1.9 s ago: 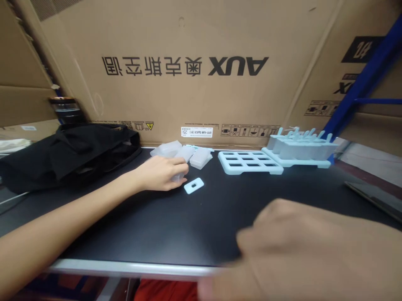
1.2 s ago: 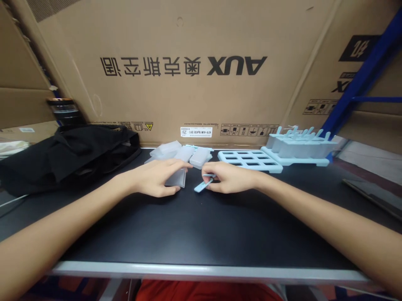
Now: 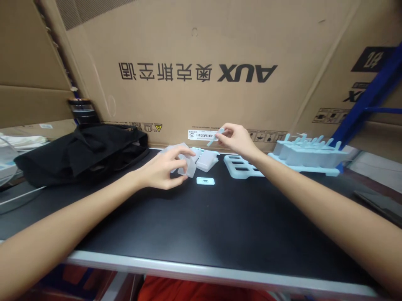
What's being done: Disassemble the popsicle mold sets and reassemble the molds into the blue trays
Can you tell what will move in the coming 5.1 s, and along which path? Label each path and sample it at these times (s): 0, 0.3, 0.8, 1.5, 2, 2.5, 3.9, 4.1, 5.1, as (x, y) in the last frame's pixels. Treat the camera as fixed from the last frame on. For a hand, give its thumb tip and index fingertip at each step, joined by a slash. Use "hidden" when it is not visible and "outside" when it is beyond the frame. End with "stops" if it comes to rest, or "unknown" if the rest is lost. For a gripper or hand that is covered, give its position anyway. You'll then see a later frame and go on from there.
translucent popsicle mold cup: (187, 168) (187, 171) (191, 180) (189, 175) (191, 174) hidden (190, 173) stops
light blue slotted mold lid: (205, 181) (205, 181) (208, 181) (219, 173) hidden hidden hidden hidden hidden
light blue popsicle stick: (215, 137) (201, 149) hidden hidden hidden hidden hidden hidden hidden
translucent popsicle mold cup: hidden hidden hidden hidden hidden hidden (303, 150) (296, 152) (249, 161)
light blue popsicle stick with lid: hidden hidden hidden hidden hidden hidden (307, 140) (299, 144) (249, 153)
left hand: (184, 177)/(183, 174) (179, 179)/(185, 177) (184, 186)/(198, 182) (187, 180)/(196, 175) (187, 179)/(198, 173) (237, 181)/(239, 176) (300, 178)/(287, 168) (300, 176)/(290, 167) (242, 172)/(238, 169)
right hand: (216, 136)/(219, 138) (211, 144)/(209, 143) (222, 194)/(217, 192) (231, 176)/(228, 179) (218, 143)/(214, 144) (331, 138)/(332, 140) (294, 146)/(312, 137) (291, 150)/(295, 140) (241, 159)/(250, 167)

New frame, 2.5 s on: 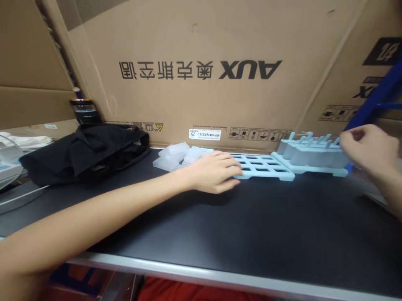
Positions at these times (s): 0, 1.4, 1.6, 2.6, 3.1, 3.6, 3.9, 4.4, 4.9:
translucent popsicle mold cup: hidden (310, 148) (303, 151) (252, 160) (254, 168) (250, 170) stops
light blue popsicle stick with lid: hidden (314, 138) (305, 142) (251, 152) (251, 161) (246, 162) (242, 160) (242, 148) (238, 157)
left hand: (239, 181)/(241, 176) (306, 178)/(292, 167) (306, 176)/(296, 167) (244, 172)/(240, 169) (247, 172)/(256, 164) (247, 167)/(245, 164) (245, 159)/(239, 159) (253, 152)/(243, 151) (241, 167)/(239, 164)
right hand: (341, 136)/(342, 138) (301, 145)/(320, 135) (297, 149)/(301, 138) (244, 158)/(253, 167) (239, 171)/(250, 178) (232, 171)/(246, 180) (232, 171)/(241, 177) (232, 171)/(236, 176) (236, 176)/(240, 177)

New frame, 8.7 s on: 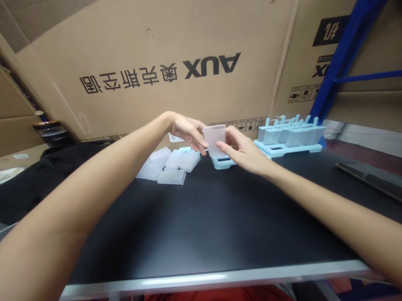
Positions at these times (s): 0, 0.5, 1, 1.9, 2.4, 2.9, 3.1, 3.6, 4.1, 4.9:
translucent popsicle mold cup: (215, 140) (161, 138) (148, 165) (150, 168) stops
translucent popsicle mold cup: hidden (269, 138) (269, 138) (269, 138) (274, 136) (269, 135) (270, 135) (272, 131) (232, 134) (166, 141)
light blue popsicle stick with lid: hidden hidden hidden hidden (270, 127) (267, 127) (268, 126) (273, 121) (244, 124) (182, 138)
left hand: (204, 147)/(216, 145) (163, 134)/(164, 133) (142, 162)/(141, 166) (154, 152)/(153, 151) (276, 138)/(263, 135) (272, 143)/(264, 141) (270, 141)/(264, 140) (274, 135)/(264, 135) (235, 131)/(229, 123) (180, 137)/(180, 137)
right hand: (218, 144)/(219, 141) (222, 148)/(222, 149) (224, 151)/(227, 157) (271, 138)/(278, 141) (272, 148)/(277, 149) (268, 153)/(276, 150) (267, 152)/(276, 150) (268, 153)/(275, 151) (260, 119)/(255, 125) (192, 141)/(192, 137)

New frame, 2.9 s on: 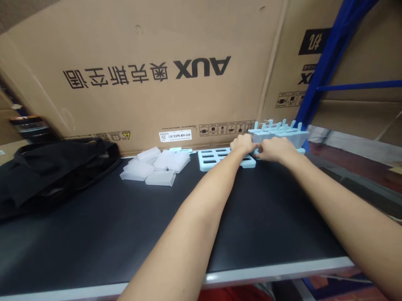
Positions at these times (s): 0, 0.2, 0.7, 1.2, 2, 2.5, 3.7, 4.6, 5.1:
translucent popsicle mold cup: (257, 138) (258, 138) (259, 134) (218, 136) (154, 141) (147, 137) (146, 154) stops
light blue popsicle stick with lid: (256, 130) (256, 129) (261, 125) (231, 127) (172, 138) (161, 131) (175, 146) hidden hidden
left hand: (259, 146)/(252, 143) (258, 144)/(253, 142) (261, 138)/(253, 137) (223, 134)/(217, 126) (168, 138)/(169, 138) (159, 128)/(162, 126) (151, 151)/(155, 149) (204, 145)/(204, 145) (269, 155)/(260, 152)
right hand: (255, 156)/(263, 153) (255, 154)/(263, 152) (255, 155)/(262, 154) (246, 123)/(242, 128) (182, 142)/(182, 137) (151, 138)/(153, 128) (175, 140)/(176, 137) unknown

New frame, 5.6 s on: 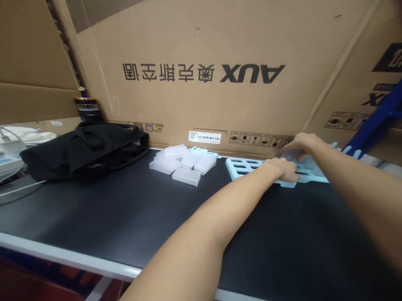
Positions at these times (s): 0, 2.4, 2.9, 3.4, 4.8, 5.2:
translucent popsicle mold cup: (290, 156) hidden (266, 143) hidden hidden (235, 138)
light blue popsicle stick with lid: hidden hidden (251, 132) (222, 138) (201, 145) hidden
left hand: (300, 177)/(296, 170) (278, 145)/(274, 148) (260, 134)/(257, 130) (224, 138)/(224, 137) (194, 144)/(197, 143) (193, 143)/(193, 145)

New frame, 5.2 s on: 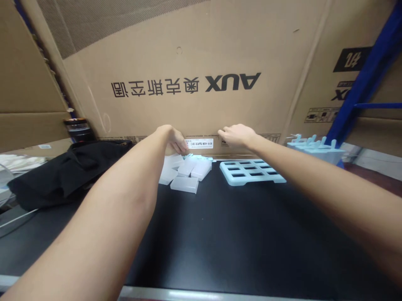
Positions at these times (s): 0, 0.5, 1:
translucent popsicle mold cup: (226, 142) (227, 150) (206, 155)
left hand: (187, 151)/(188, 152) (185, 149)/(183, 148) (180, 152)/(179, 153)
right hand: (227, 139)/(223, 138) (207, 150)/(210, 140) (189, 158)/(197, 151)

